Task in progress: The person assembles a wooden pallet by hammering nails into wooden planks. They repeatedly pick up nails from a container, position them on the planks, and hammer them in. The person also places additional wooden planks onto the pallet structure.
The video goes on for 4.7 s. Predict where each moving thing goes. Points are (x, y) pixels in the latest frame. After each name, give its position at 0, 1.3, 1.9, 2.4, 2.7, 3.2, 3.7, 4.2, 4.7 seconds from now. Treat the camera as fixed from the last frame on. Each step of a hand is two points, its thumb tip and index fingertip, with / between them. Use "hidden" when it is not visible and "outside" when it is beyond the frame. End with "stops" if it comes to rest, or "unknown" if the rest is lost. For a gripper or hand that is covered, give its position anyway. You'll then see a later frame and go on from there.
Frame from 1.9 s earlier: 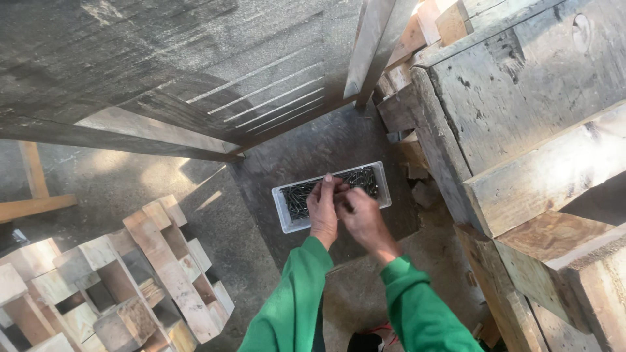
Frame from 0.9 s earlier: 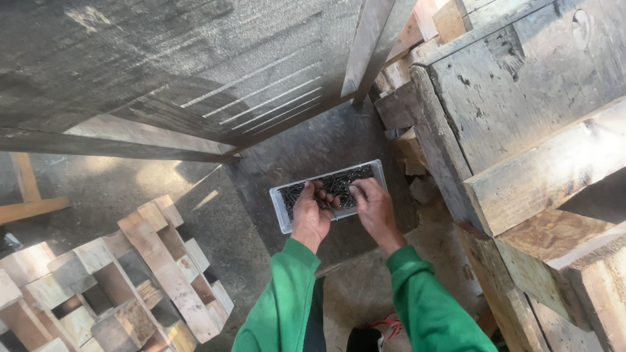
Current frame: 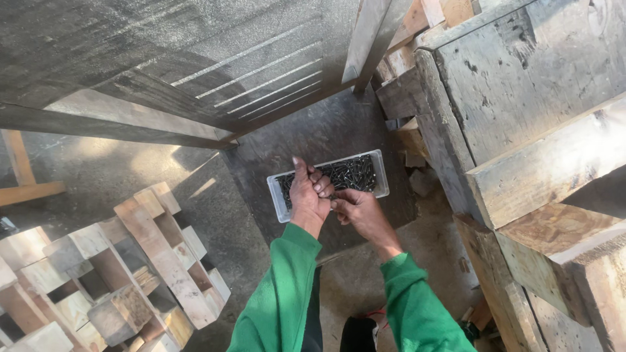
handful of dark nails: (318, 188) (309, 189) (332, 185) outside outside outside outside outside outside
left hand: (294, 158)/(310, 172) (305, 162)/(310, 174) (327, 170)/(337, 171) outside outside outside outside outside outside
right hand: (335, 200)/(331, 199) (341, 185)/(337, 186) (351, 180)/(352, 178) outside outside outside outside outside outside

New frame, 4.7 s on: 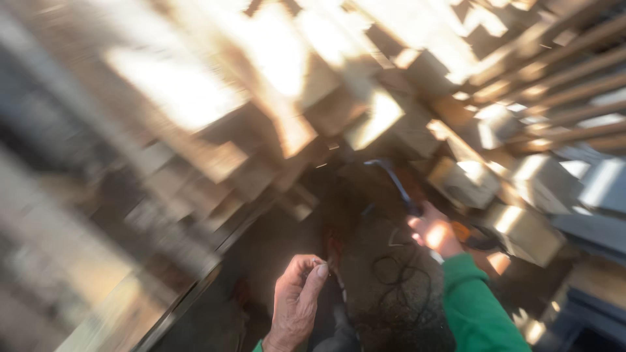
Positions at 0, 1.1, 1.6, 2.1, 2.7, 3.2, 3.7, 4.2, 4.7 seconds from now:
claw hammer with black grip: (406, 198) outside outside outside outside outside outside outside outside
handful of dark nails: (317, 265) (73, 347) (97, 325) (82, 320) (78, 323) (76, 321) (77, 327) (159, 261) (157, 258)
left hand: (322, 264)/(325, 263) (90, 329)/(84, 327) (101, 322)/(95, 321) (88, 319)/(85, 323) (84, 321)/(79, 321) (83, 319)/(78, 320) (88, 321)/(88, 318) (173, 271)/(173, 261) (177, 272)/(171, 259)
right hand: (411, 218)/(417, 206) outside outside outside outside outside outside outside outside

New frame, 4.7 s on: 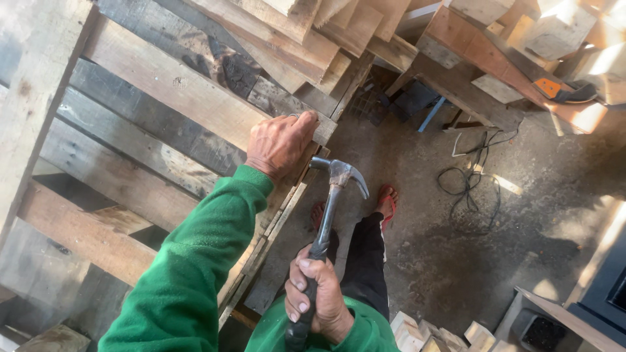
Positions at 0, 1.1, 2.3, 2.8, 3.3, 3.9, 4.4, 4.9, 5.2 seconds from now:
claw hammer with black grip: (323, 235) (357, 249) (359, 238) (351, 222) (377, 228) (382, 211) (386, 223) (358, 232) (361, 232)
handful of dark nails: (297, 119) (279, 194) (258, 196) (236, 194) (237, 204) (235, 194) (240, 194) (243, 189) (231, 197)
left hand: (317, 131)/(308, 122) (296, 194)/(295, 187) (266, 189)/(256, 178) (242, 185)/(241, 184) (235, 190)/(234, 187) (235, 189)/(225, 182) (237, 185)/(236, 183) (248, 182)/(248, 182) (232, 187)/(238, 186)
right hand: (305, 259)/(303, 259) (350, 275)/(357, 277) (363, 272)/(372, 275) (355, 247)/(360, 253) (378, 252)/(381, 253) (390, 252)/(390, 250) (386, 250)/(387, 250) (357, 259)/(368, 260) (361, 257)/(371, 262)

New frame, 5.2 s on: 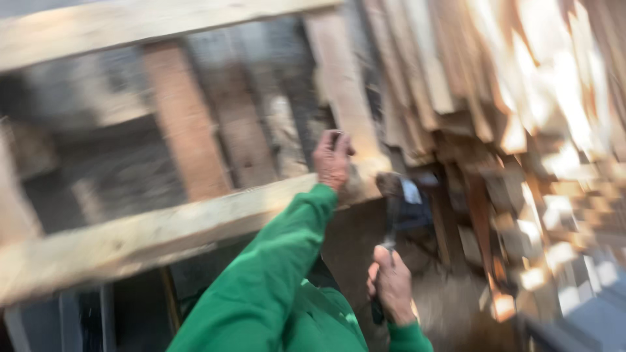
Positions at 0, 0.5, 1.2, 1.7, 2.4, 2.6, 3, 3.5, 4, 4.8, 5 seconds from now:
claw hammer with black grip: (389, 235) (227, 227) (47, 268) (57, 248) outside outside outside outside outside (1, 243) (3, 226)
handful of dark nails: (335, 138) (85, 286) outside outside outside outside outside outside stops
left hand: (347, 133)/(347, 136) (85, 280)/(92, 280) outside outside outside outside outside outside outside outside outside
right hand: (378, 250)/(374, 260) (241, 256)/(253, 256) (48, 293)/(68, 294) (56, 274)/(80, 274) outside outside outside outside outside (9, 231)/(3, 258) (8, 219)/(14, 245)

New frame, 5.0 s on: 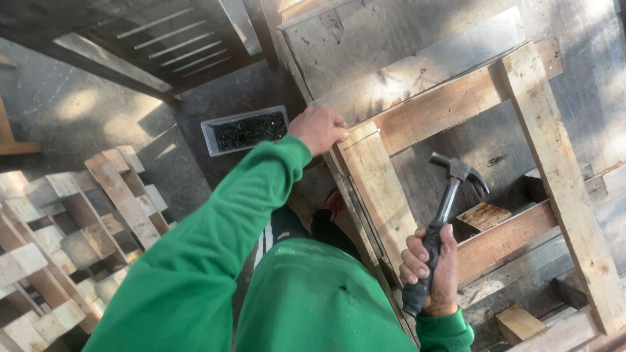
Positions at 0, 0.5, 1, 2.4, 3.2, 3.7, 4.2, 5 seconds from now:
claw hammer with black grip: (440, 217) (434, 219) (422, 211) (480, 187) (383, 171) (382, 177) (383, 178) (361, 296)
handful of dark nails: (333, 123) (333, 120) (330, 116) (305, 99) (297, 80) (294, 86) (294, 79) (448, 106)
left hand: (347, 134)/(344, 128) (347, 129)/(344, 125) (345, 126)/(343, 121) (310, 85)/(311, 102) (306, 77)/(304, 89) (301, 81)/(297, 90) (297, 71)/(297, 81) (463, 115)/(456, 113)
right hand: (450, 226)/(423, 234) (445, 228)/(417, 238) (433, 223)/(404, 234) (436, 236)/(414, 224) (384, 199)/(383, 208) (377, 196)/(375, 207) (377, 194)/(375, 202) (345, 310)/(345, 311)

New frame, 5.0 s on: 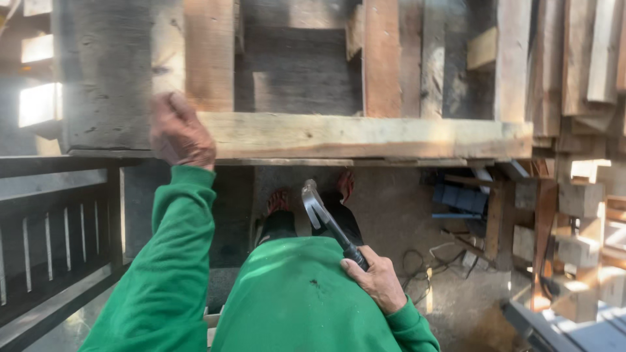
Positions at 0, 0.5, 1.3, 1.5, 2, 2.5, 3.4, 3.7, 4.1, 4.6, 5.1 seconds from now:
claw hammer with black grip: (341, 237) (422, 227) (407, 173) (408, 173) (401, 171) (406, 176) (399, 71) (388, 41) (392, 50) (434, 270) (492, 242)
handful of dark nails: (169, 103) (349, 94) (352, 110) (351, 112) (349, 111) (354, 110) (362, 104) (363, 103) (357, 106) (350, 88) (350, 102)
left hand: (180, 93)/(183, 96) (367, 97)/(357, 100) (366, 109)/(356, 116) (366, 110)/(357, 118) (365, 109)/(357, 115) (370, 108)/(361, 112) (371, 110)/(369, 111) (370, 111)/(369, 113) (366, 113)/(366, 110) (359, 85)/(352, 88) (357, 98)/(351, 101)
right hand: (343, 260)/(350, 259) (412, 256)/(410, 259) (400, 183)/(402, 188) (402, 183)/(400, 185) (397, 188)/(398, 191) (402, 186)/(399, 188) (404, 107)/(417, 101) (386, 63)/(411, 58) (402, 79)/(415, 80) (422, 291)/(422, 294) (482, 259)/(476, 254)

